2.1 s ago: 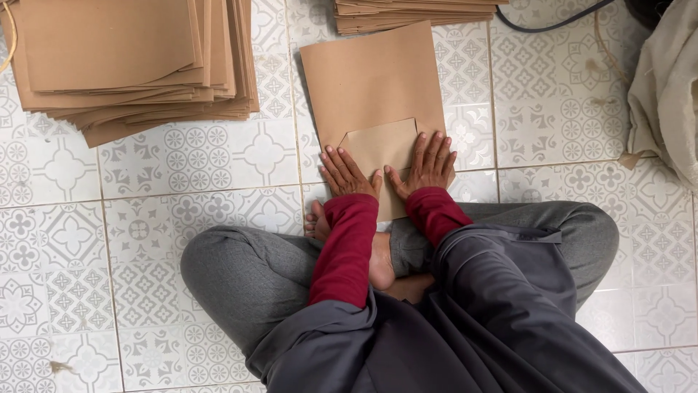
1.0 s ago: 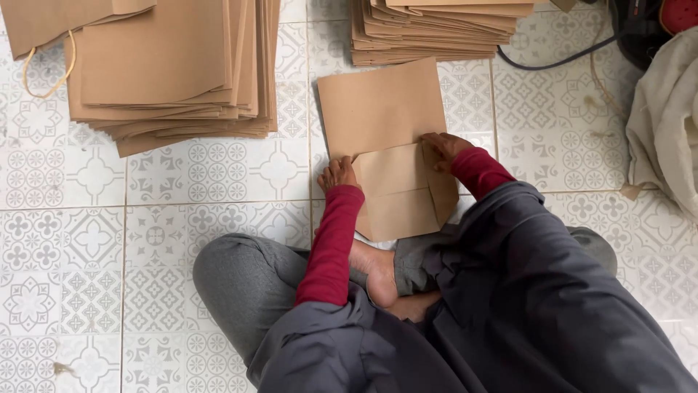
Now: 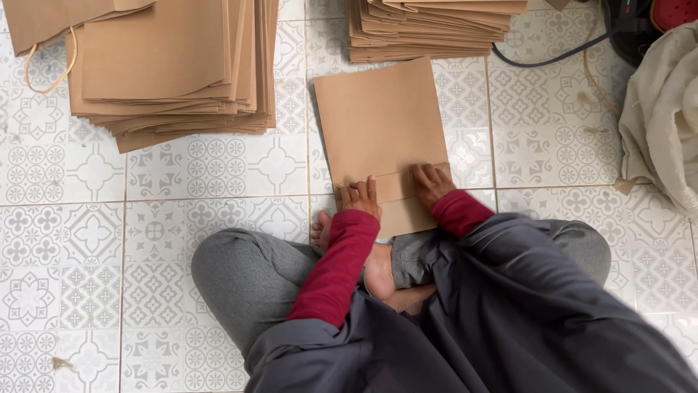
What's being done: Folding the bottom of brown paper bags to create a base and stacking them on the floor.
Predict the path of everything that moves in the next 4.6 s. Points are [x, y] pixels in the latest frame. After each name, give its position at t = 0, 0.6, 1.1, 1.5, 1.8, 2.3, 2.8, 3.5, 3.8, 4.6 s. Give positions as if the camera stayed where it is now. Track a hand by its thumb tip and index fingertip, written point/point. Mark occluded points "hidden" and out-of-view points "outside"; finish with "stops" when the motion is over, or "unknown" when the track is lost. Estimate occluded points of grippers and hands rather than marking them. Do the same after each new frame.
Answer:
brown paper bag with folded base: [383, 140] [390, 140] [385, 142] [389, 144] [393, 144] [393, 132] [389, 128] [385, 128] [390, 127] [394, 117]
left hand: [374, 201]/[371, 176] [365, 202]/[356, 182] [357, 192]/[347, 198] [371, 221]/[368, 202] [373, 233]/[372, 206] [368, 208]/[365, 209] [361, 196]/[365, 187] [386, 200]/[364, 175] [377, 203]/[367, 173] [342, 195]/[371, 171]
right hand: [417, 185]/[408, 171] [435, 191]/[420, 173] [436, 184]/[437, 171] [455, 218]/[431, 198] [443, 217]/[435, 203] [440, 189]/[445, 189] [439, 185]/[446, 180] [392, 203]/[424, 168] [404, 205]/[423, 166] [457, 184]/[449, 156]

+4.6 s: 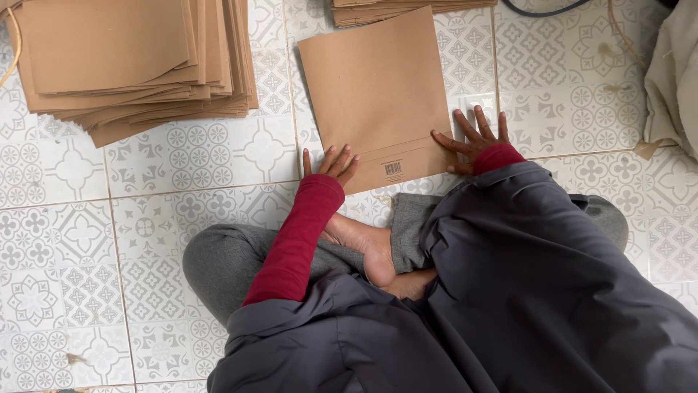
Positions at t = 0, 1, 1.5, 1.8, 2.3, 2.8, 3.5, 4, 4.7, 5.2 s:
brown paper bag with folded base: [376, 98] [366, 106] [373, 110] [367, 109] [393, 111] [375, 100] [342, 125] [426, 163] [502, 149] [554, 277]
left hand: [326, 188]/[356, 159] [328, 205]/[332, 136] [333, 192]/[318, 160] [337, 181]/[310, 163] [348, 228]/[356, 238] [302, 222]/[307, 216] [256, 192]/[265, 180] [273, 212]/[279, 202] [349, 263]/[345, 239] [383, 299]/[406, 303]
right hand: [448, 167]/[439, 136] [447, 174]/[472, 130] [434, 165]/[450, 140] [420, 165]/[442, 149] [404, 181]/[427, 166] [442, 174]/[447, 167] [412, 257]/[429, 218] [517, 189]/[537, 152] [535, 189]/[557, 149] [651, 174]/[635, 154]

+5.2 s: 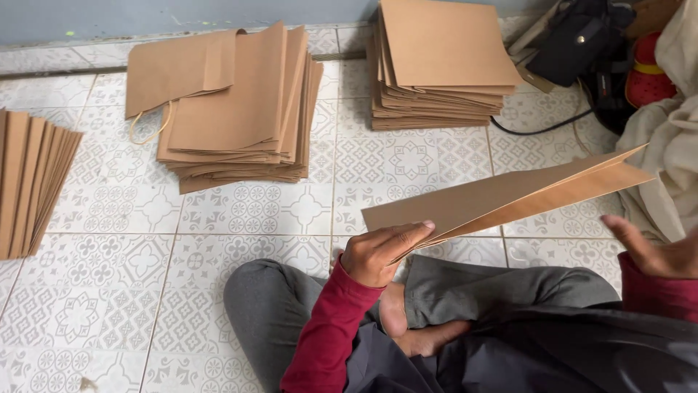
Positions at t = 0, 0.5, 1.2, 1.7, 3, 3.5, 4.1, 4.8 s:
brown paper bag with folded base: [513, 196] [514, 131] [430, 84] [429, 93] [448, 74] [483, 64] stops
open-ended brown paper bag: [234, 105] [234, 105] [234, 105] [234, 105] [234, 105] [234, 105] [247, 116] [325, 76]
left hand: [412, 243]/[429, 228] [439, 147]/[444, 144] [388, 114]/[397, 92] [398, 114]/[391, 96] [395, 99]/[377, 74] [283, 134]/[260, 114] [278, 169]/[259, 151] [355, 84]/[318, 22]
right hand: [616, 218]/[610, 215] [605, 118]/[596, 121] [465, 108]/[466, 92] [467, 96]/[476, 86] [538, 73]/[525, 79] [387, 90]/[382, 70] [290, 139]/[277, 135] [396, 44]/[397, 53]

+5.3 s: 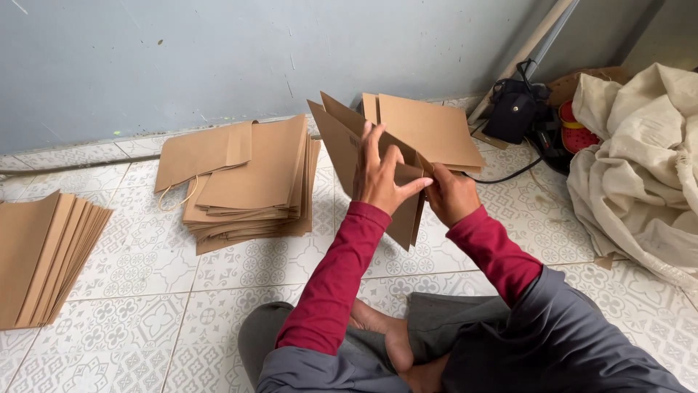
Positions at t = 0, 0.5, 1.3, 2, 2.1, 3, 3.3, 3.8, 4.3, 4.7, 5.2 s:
open-ended brown paper bag: [376, 169] [386, 188] [388, 186] [393, 186] [393, 185] [385, 184] [387, 183] [383, 184] [376, 184] [384, 183] [375, 186]
left hand: [432, 180]/[399, 164] [395, 212]/[385, 205] [381, 217]/[370, 212] [378, 214]/[366, 214] [377, 213]/[371, 207] [383, 236]/[383, 231] [383, 236]/[379, 237] [383, 237]/[377, 240] [380, 236]/[372, 237] [391, 238]/[387, 241] [390, 251]/[379, 241]
right hand: [428, 179]/[432, 180] [406, 201]/[383, 160] [407, 221]/[412, 217] [414, 220]/[400, 211] [414, 216]/[400, 203] [400, 235]/[401, 227] [404, 232]/[403, 230] [386, 238]/[388, 239] [404, 225]/[414, 231] [396, 250]/[402, 228] [387, 235]/[388, 218]

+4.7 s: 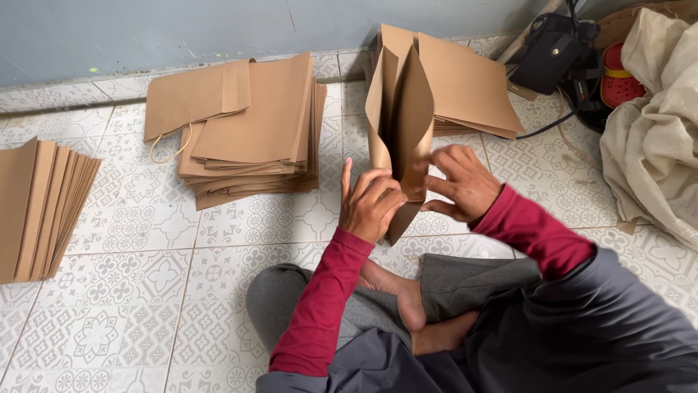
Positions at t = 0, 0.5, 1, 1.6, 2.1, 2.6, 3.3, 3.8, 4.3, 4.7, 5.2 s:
open-ended brown paper bag: [400, 135] [390, 139] [401, 145] [404, 156] [410, 170] [404, 170] [413, 168] [397, 137] [402, 137] [432, 146] [432, 145]
left hand: [406, 196]/[402, 200] [405, 211]/[394, 200] [391, 204]/[392, 203] [372, 171]/[357, 152] [369, 170]/[373, 169] [366, 162]/[372, 167] [354, 184]/[359, 180] [329, 132]/[319, 104] [430, 187]/[410, 169] [411, 197]/[401, 188] [409, 176]/[403, 160]
right hand: [412, 210]/[420, 186] [404, 194]/[405, 175] [392, 204]/[399, 197] [390, 209]/[397, 201] [371, 155]/[374, 148] [364, 153]/[373, 148] [371, 148]/[376, 136] [433, 112]/[437, 109] [418, 145]/[412, 106] [438, 197]/[434, 187] [445, 182]/[425, 154]

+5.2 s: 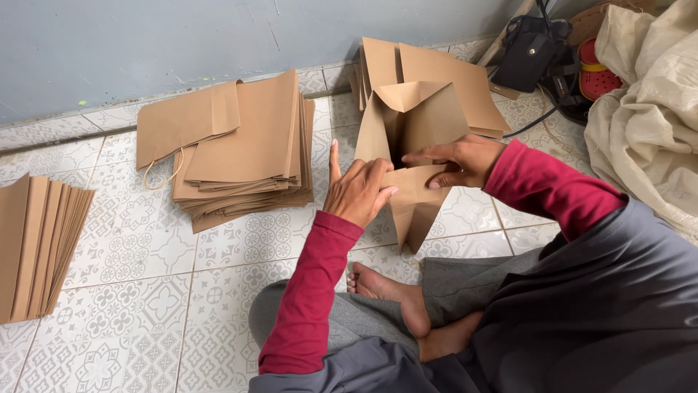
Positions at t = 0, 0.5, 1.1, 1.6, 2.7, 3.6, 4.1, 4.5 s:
open-ended brown paper bag: [412, 153] [406, 146] [411, 149] [408, 149] [402, 146] [397, 147] [414, 147] [425, 178]
left hand: [393, 185]/[386, 170] [412, 203]/[408, 189] [409, 203]/[410, 202] [403, 204]/[403, 209] [414, 203]/[415, 202] [406, 203]/[410, 197] [402, 196]/[400, 180] [378, 183]/[377, 173]
right hand: [428, 188]/[407, 163] [434, 205]/[435, 180] [432, 202]/[434, 199] [409, 203]/[414, 202] [423, 201]/[437, 198] [415, 196]/[417, 189] [414, 203]/[417, 201] [406, 170]/[403, 154]

